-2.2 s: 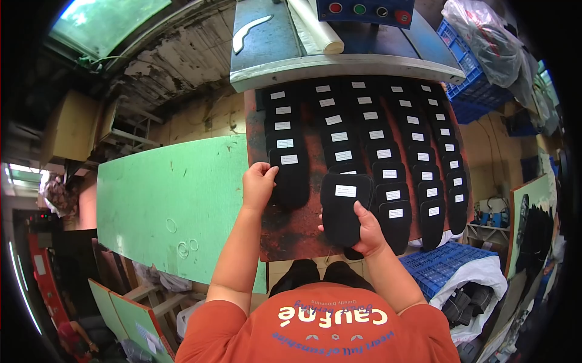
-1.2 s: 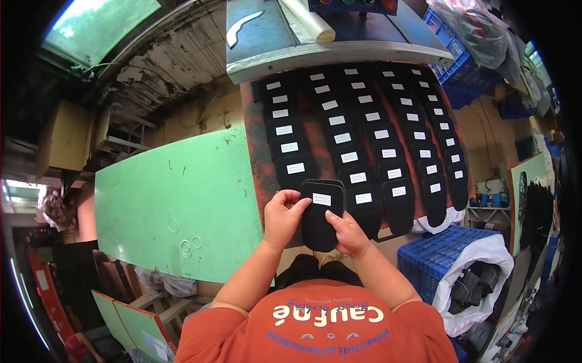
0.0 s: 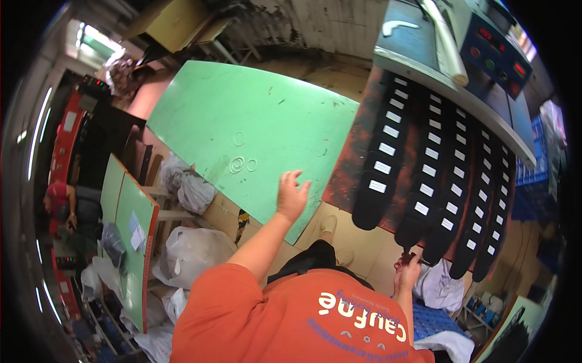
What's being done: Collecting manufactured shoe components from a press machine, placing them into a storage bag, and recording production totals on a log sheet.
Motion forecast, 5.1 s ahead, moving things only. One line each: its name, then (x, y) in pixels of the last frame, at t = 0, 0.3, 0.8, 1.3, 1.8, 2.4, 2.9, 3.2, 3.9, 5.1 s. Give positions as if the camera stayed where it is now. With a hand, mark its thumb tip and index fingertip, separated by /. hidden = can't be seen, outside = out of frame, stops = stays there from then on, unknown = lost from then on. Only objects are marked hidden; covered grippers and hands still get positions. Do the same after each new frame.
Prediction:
red press tray with handle: (431, 168) (438, 140) (433, 107) (443, 107) (461, 115) stops
left hand: (307, 184)/(299, 173) (234, 209)/(224, 210) (241, 207)/(220, 203) (253, 193)/(241, 178) (324, 167)/(320, 180) (326, 161)/(322, 175) stops
right hand: (418, 255)/(409, 254) (437, 217)/(431, 215) (455, 150)/(449, 150) (455, 139)/(451, 141) (381, 219)/(382, 215) (444, 209)/(439, 214) (465, 145)/(449, 131) (506, 99)/(515, 111) (504, 66)/(510, 76) (504, 67)/(512, 80)

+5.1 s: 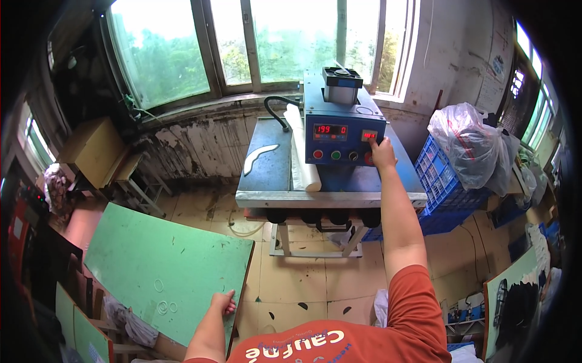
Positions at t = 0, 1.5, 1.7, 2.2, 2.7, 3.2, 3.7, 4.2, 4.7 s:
red press tray with handle: (323, 216) (334, 246) (336, 267) (328, 276) stops
stack of black shoe pieces: hidden hidden (334, 291) (340, 335) (295, 319) (304, 294) (321, 322) (294, 284) (299, 298)
left hand: (233, 292)/(232, 304) (310, 265)/(312, 262) (340, 250)/(336, 242) (340, 335)/(353, 323) (302, 226)/(288, 219) (254, 223)/(245, 218) (260, 322)/(271, 307) (247, 262)/(260, 244) (289, 280)/(303, 275)
right hand: (368, 138)/(381, 142) (351, 298)/(338, 293) (346, 318)/(337, 310) (345, 350)/(354, 346) (297, 328)/(312, 313) (312, 301)/(322, 272) (331, 327)/(318, 312) (301, 312)/(305, 284) (302, 322)/(304, 284)

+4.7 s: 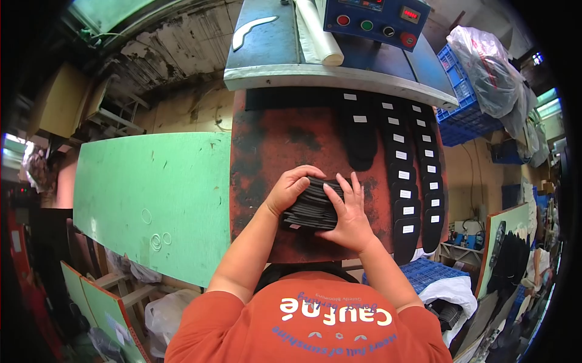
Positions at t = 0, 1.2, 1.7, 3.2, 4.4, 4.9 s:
stack of black shoe pieces: (312, 203) (276, 227) (438, 264) (442, 313) hidden hidden
stack of black shoe pieces: hidden hidden hidden hidden (337, 174) (396, 249)
left hand: (307, 183)/(320, 174) (243, 226)/(244, 218) (309, 244)/(315, 249) (391, 225)/(391, 221) (327, 172)/(329, 157) (359, 151)/(351, 143)
right hand: (320, 235)/(324, 187) (295, 249)/(268, 225) (407, 297)/(398, 260) (450, 328)/(452, 332) (353, 197)/(366, 173) (399, 254)/(398, 240)

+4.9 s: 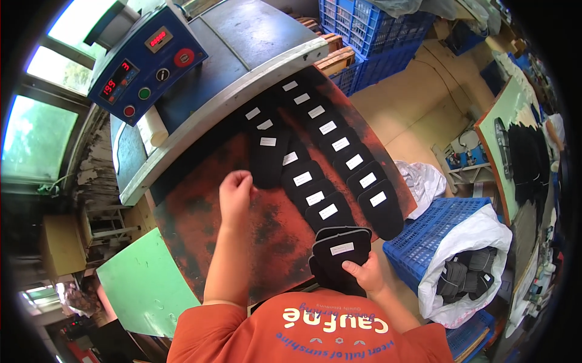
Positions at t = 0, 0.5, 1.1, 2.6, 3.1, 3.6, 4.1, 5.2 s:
stack of black shoe pieces: (340, 257) (342, 253) (304, 197) (314, 221) (326, 203) (340, 185) (278, 235) (406, 329)
white rubber band: hidden hidden hidden hidden hidden (168, 332) (164, 315) (399, 357)
left hand: (255, 177)/(247, 171) (292, 227)/(292, 228) (285, 171)/(294, 170) (293, 188)/(307, 185) (327, 225)/(302, 180) (337, 203)/(312, 173) (168, 302)/(166, 304) outside/(385, 362)
right hand: (342, 263)/(342, 244) (348, 260)/(347, 232) (314, 228)/(326, 204) (331, 246)/(320, 203) (335, 227)/(330, 177) (342, 214)/(326, 169) (280, 275)/(264, 234) (403, 352)/(428, 319)

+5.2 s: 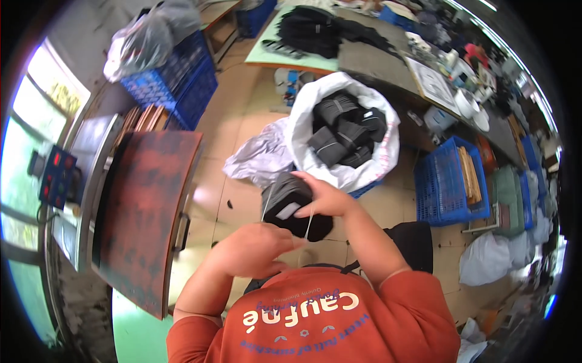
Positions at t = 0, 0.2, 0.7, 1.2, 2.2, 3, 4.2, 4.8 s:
stack of black shoe pieces: (296, 207) (357, 191) (365, 127) (362, 124) hidden hidden hidden hidden
white rubber band: (286, 222) (340, 211) (365, 123) (362, 123) hidden hidden hidden hidden
white woven sack: (343, 130) (343, 130) (338, 141) (336, 145) (340, 136) (336, 132) (489, 257) (477, 326)
left hand: (286, 267)/(298, 245) (308, 225)/(311, 221) (311, 137)/(308, 137) (287, 143)/(284, 147) (362, 112)/(345, 105) (245, 94)/(245, 100) (533, 150)/(531, 152) (502, 268)/(497, 268)
right hand: (299, 219)/(290, 176) (374, 207)/(366, 171) (369, 121)/(374, 117) (392, 133)/(397, 132) (386, 152)/(388, 150) (385, 142)/(386, 141) outside/(503, 357) outside

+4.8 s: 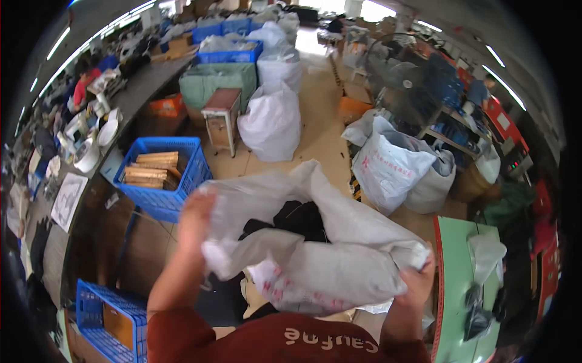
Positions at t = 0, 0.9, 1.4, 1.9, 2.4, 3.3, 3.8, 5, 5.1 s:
white woven sack: (309, 240) (231, 206) (220, 209) (220, 209) (220, 209) hidden hidden hidden hidden
white paper log sheet: hidden hidden hidden hidden hidden (98, 111) (98, 111) (147, 124) (146, 123)
left hand: (210, 195)/(215, 198) (186, 213)/(185, 212) (245, 239)/(247, 241) (232, 188)/(232, 191) (207, 186)/(209, 190) (168, 160)/(169, 163) (92, 116)/(90, 116) (135, 130)/(136, 133) (135, 129)/(135, 132)
right hand: (400, 270)/(416, 239) (272, 218)/(271, 221) (333, 167)/(334, 168) (296, 125)/(296, 128) (236, 118)/(236, 118) (156, 98)/(153, 94) (150, 105)/(149, 101) (123, 103)/(121, 101) (117, 108)/(114, 106)

